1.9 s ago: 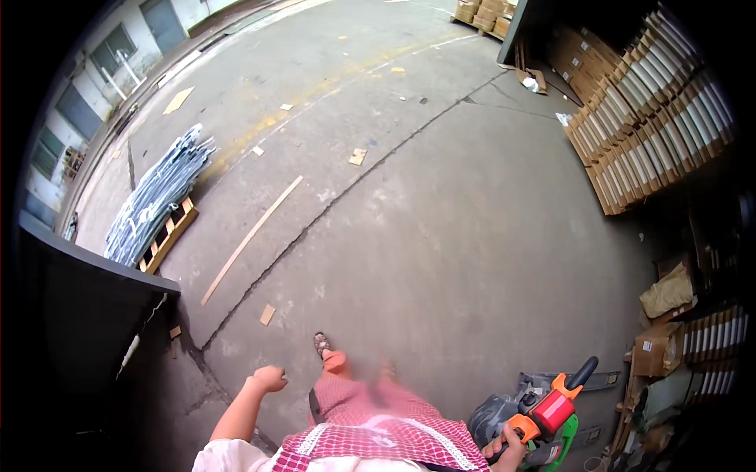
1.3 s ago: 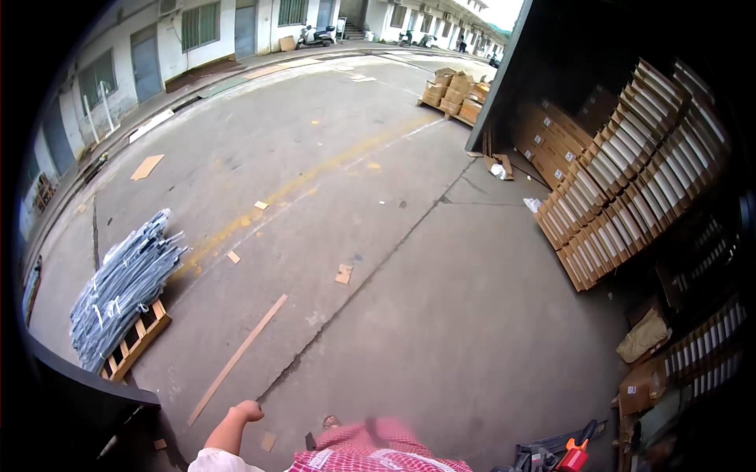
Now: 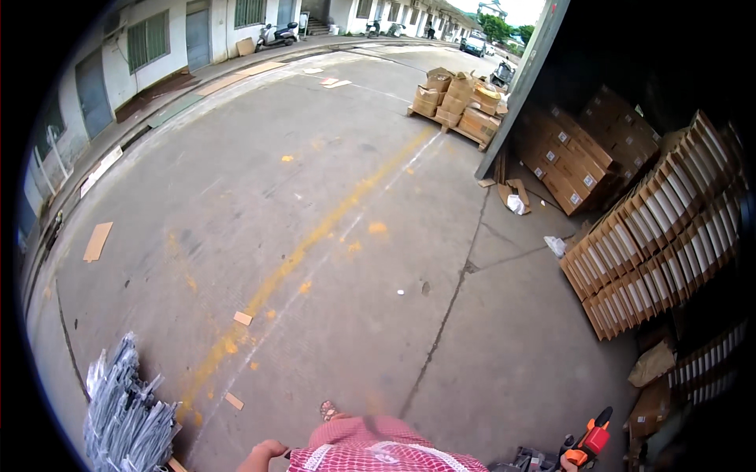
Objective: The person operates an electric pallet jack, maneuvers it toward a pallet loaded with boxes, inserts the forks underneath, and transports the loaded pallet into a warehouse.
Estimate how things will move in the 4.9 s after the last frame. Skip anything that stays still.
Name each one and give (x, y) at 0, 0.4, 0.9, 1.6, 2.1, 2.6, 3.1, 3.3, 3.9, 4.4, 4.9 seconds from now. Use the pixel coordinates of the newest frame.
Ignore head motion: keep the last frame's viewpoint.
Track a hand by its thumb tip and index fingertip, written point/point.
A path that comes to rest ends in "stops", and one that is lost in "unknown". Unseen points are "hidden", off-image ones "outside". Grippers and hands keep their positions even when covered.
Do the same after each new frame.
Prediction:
green electric pallet jack: (555, 463) (529, 422) hidden hidden hidden hidden hidden hidden hidden (370, 88) (371, 76)
left hand: (288, 448)/(281, 450) (275, 344)/(274, 346) (246, 324)/(244, 329) (263, 187)/(263, 191) (286, 168)/(288, 172) (259, 147)/(256, 151) (323, 112)/(323, 116) (316, 117)/(316, 121) (302, 99)/(302, 101) (327, 88)/(328, 90) (318, 92)/(317, 94)
right hand: (567, 437)/(569, 446) (549, 402)/(549, 412) unknown

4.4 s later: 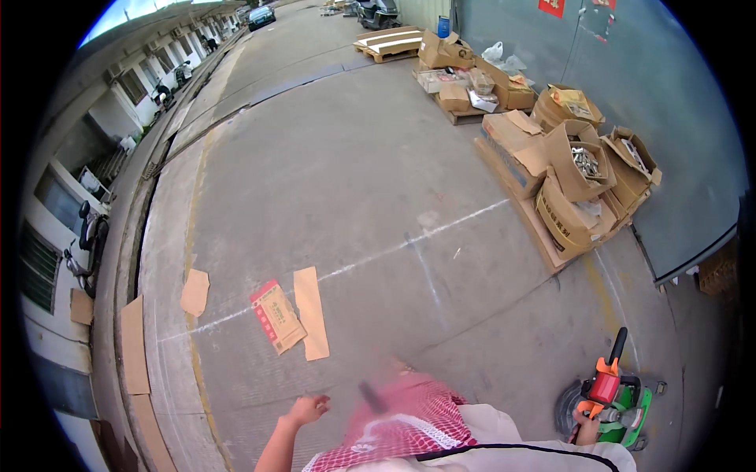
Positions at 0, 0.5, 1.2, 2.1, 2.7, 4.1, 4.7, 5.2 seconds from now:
green electric pallet jack: (614, 413) (545, 365) (389, 246) (339, 191) (312, 149) (316, 132) (368, 125) (374, 136)
left hand: (327, 408)/(327, 400) (271, 381)/(272, 380) (246, 233)/(249, 233) (237, 190)/(239, 192) (249, 190)/(251, 193) (335, 109)/(351, 103) (335, 119)/(342, 128) (316, 116)/(340, 124)
right hand: (575, 414)/(581, 417) (493, 364)/(501, 371) (340, 252)/(347, 261) (321, 200)/(321, 207) (307, 156)/(303, 163) (291, 135)/(297, 147) (284, 142)/(284, 153) (280, 157)/(281, 166)

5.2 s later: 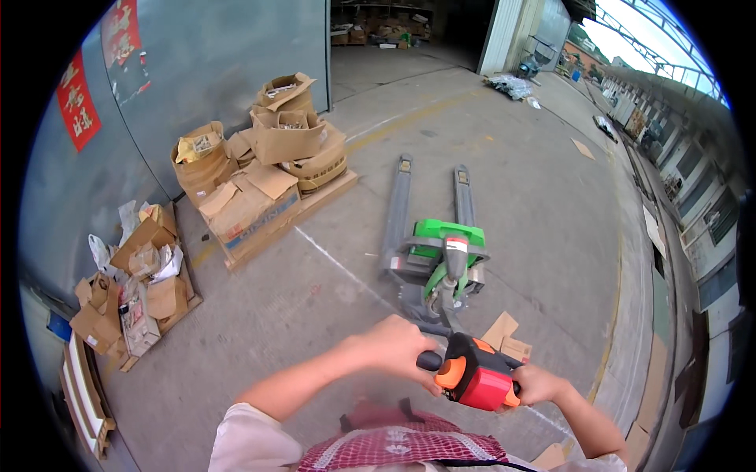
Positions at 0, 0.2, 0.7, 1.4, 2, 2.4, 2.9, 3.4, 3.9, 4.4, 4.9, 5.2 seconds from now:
green electric pallet jack: (451, 257) (458, 261) (480, 279) (428, 314) (441, 280) (481, 237) (498, 184) (526, 165) (506, 149) (498, 125) (522, 161) (604, 216)
left hand: (440, 387)/(415, 357) (418, 393)/(408, 359) (398, 413)/(391, 386) (466, 438)/(423, 446) (424, 390)/(394, 392) (360, 273)/(340, 269) (443, 200)/(426, 200) (525, 163)/(502, 167) (485, 147)/(466, 158) (481, 112)/(457, 126) (487, 141)/(474, 151) (570, 188)/(564, 187)
right hand: (504, 406)/(510, 393) (504, 398)/(504, 390) (489, 440)/(495, 416) (529, 457)/(525, 444) (499, 435)/(499, 428) (408, 369)/(413, 348) (480, 269)/(483, 261) (558, 218)/(558, 215) (531, 200)/(530, 194) (537, 167)/(530, 161) (550, 192)/(552, 183) (624, 233)/(625, 227)

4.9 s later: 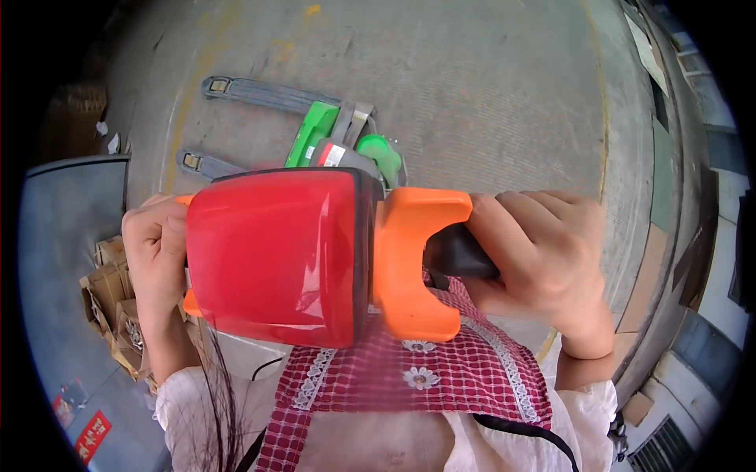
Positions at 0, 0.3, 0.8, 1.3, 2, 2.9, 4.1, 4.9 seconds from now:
green electric pallet jack: (340, 153) (648, 171) (631, 143) (536, 161) (555, 178) hidden outside outside
left hand: (186, 197)/(200, 216) (574, 172)/(555, 162) (653, 295)/(604, 311) (563, 277)/(550, 311) (552, 243)/(526, 287) (671, 175)/(634, 182) outside outside
right hand: (488, 239)/(493, 225) (678, 227)/(683, 217) (664, 228)/(664, 217) (607, 228)/(607, 217) (602, 190)/(594, 184) (668, 93)/(664, 77) outside outside

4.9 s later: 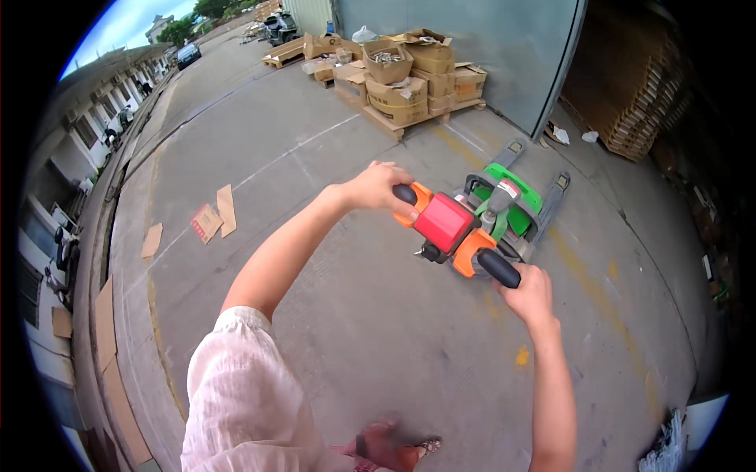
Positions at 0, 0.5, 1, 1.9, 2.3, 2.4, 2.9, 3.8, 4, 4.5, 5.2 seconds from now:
green electric pallet jack: (499, 208) (496, 209) (518, 243) (568, 246) (554, 264) (551, 270) (518, 311) (553, 406) (560, 376) (542, 407) (508, 404)
left hand: (410, 221)/(410, 192) (412, 222)/(407, 195) (413, 258)/(401, 228) (481, 358)/(473, 352) (507, 384)/(497, 381) (510, 395)/(501, 390) outside/(495, 465) outside outside outside (434, 463)/(391, 440)
right hand: (499, 284)/(507, 281) (497, 287)/(505, 280) (496, 325)/(504, 308) (566, 357)/(563, 347) (575, 377)/(582, 366) (576, 385)/(584, 375) (570, 453)/(577, 442) outside outside outside outside

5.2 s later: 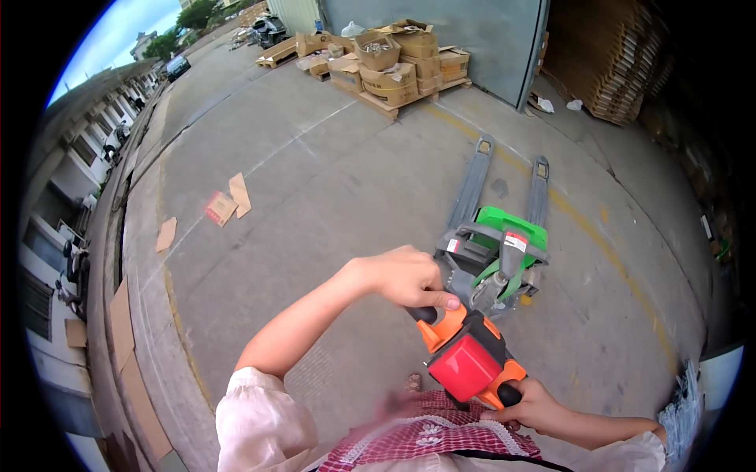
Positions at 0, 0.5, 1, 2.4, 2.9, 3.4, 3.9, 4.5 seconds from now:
green electric pallet jack: (506, 254) (543, 230) (608, 209) (652, 152) (667, 159) (672, 162) (683, 175) (714, 208)
left hand: (459, 307)/(422, 302) (421, 224)/(407, 213) (524, 188)/(502, 183) (666, 212)/(660, 209) (683, 220)/(680, 220) (688, 223)/(686, 224) (699, 237)/(696, 238) (723, 257)/(719, 257)
right hand: (487, 420)/(498, 412) (424, 321)/(426, 315) (548, 278)/(544, 274) (679, 217)/(677, 216) (685, 208)/(683, 208) (687, 207)/(685, 208) (699, 220)/(696, 219) (717, 235)/(716, 233)

